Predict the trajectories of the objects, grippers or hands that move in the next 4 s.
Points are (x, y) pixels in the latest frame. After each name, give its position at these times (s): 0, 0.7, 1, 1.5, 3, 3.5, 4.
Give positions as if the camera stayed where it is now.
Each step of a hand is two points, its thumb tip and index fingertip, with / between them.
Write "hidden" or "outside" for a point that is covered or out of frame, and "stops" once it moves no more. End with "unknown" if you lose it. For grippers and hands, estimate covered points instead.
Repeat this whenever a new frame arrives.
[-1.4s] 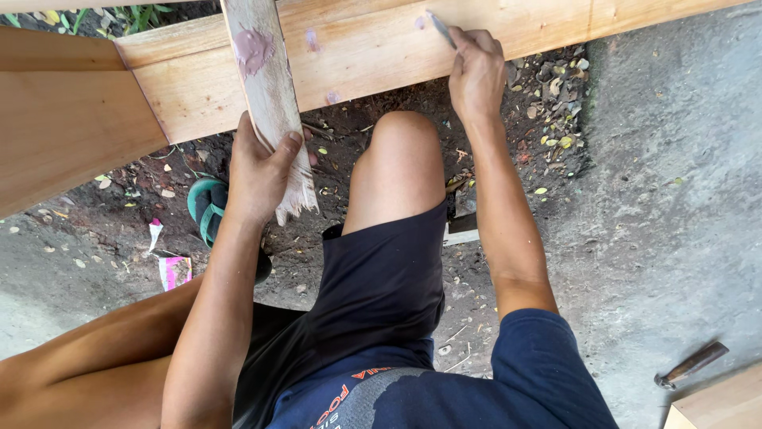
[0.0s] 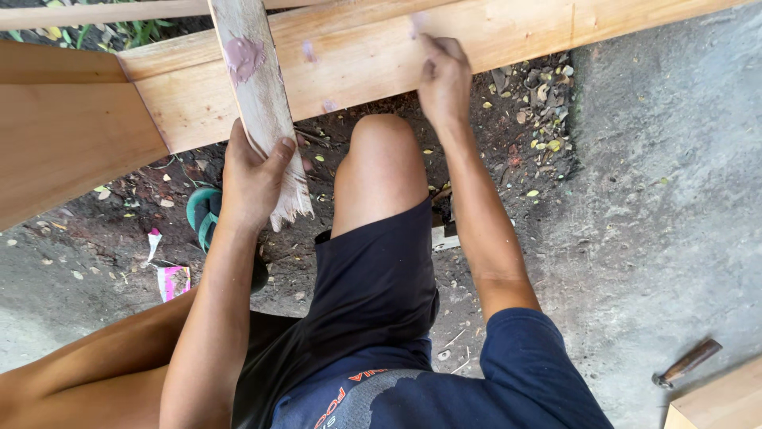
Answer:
pale wood scrap with pink putty: (260, 95) (248, 100) (256, 104) (275, 98) (260, 101) (272, 84) (390, 54)
small metal putty knife: (427, 45) (508, 81) (482, 63) (481, 89) (531, 45) (519, 44) (494, 83)
left hand: (289, 139)/(274, 114) (276, 136)/(261, 114) (280, 136)/(266, 116) (297, 133)/(283, 112) (284, 139)/(270, 117) (297, 126)/(284, 101) (399, 103)/(366, 63)
right hand: (430, 50)/(423, 21) (501, 82)/(513, 63) (473, 62)/(489, 40) (487, 94)/(490, 78) (538, 62)/(531, 37) (529, 53)/(525, 25) (488, 85)/(491, 85)

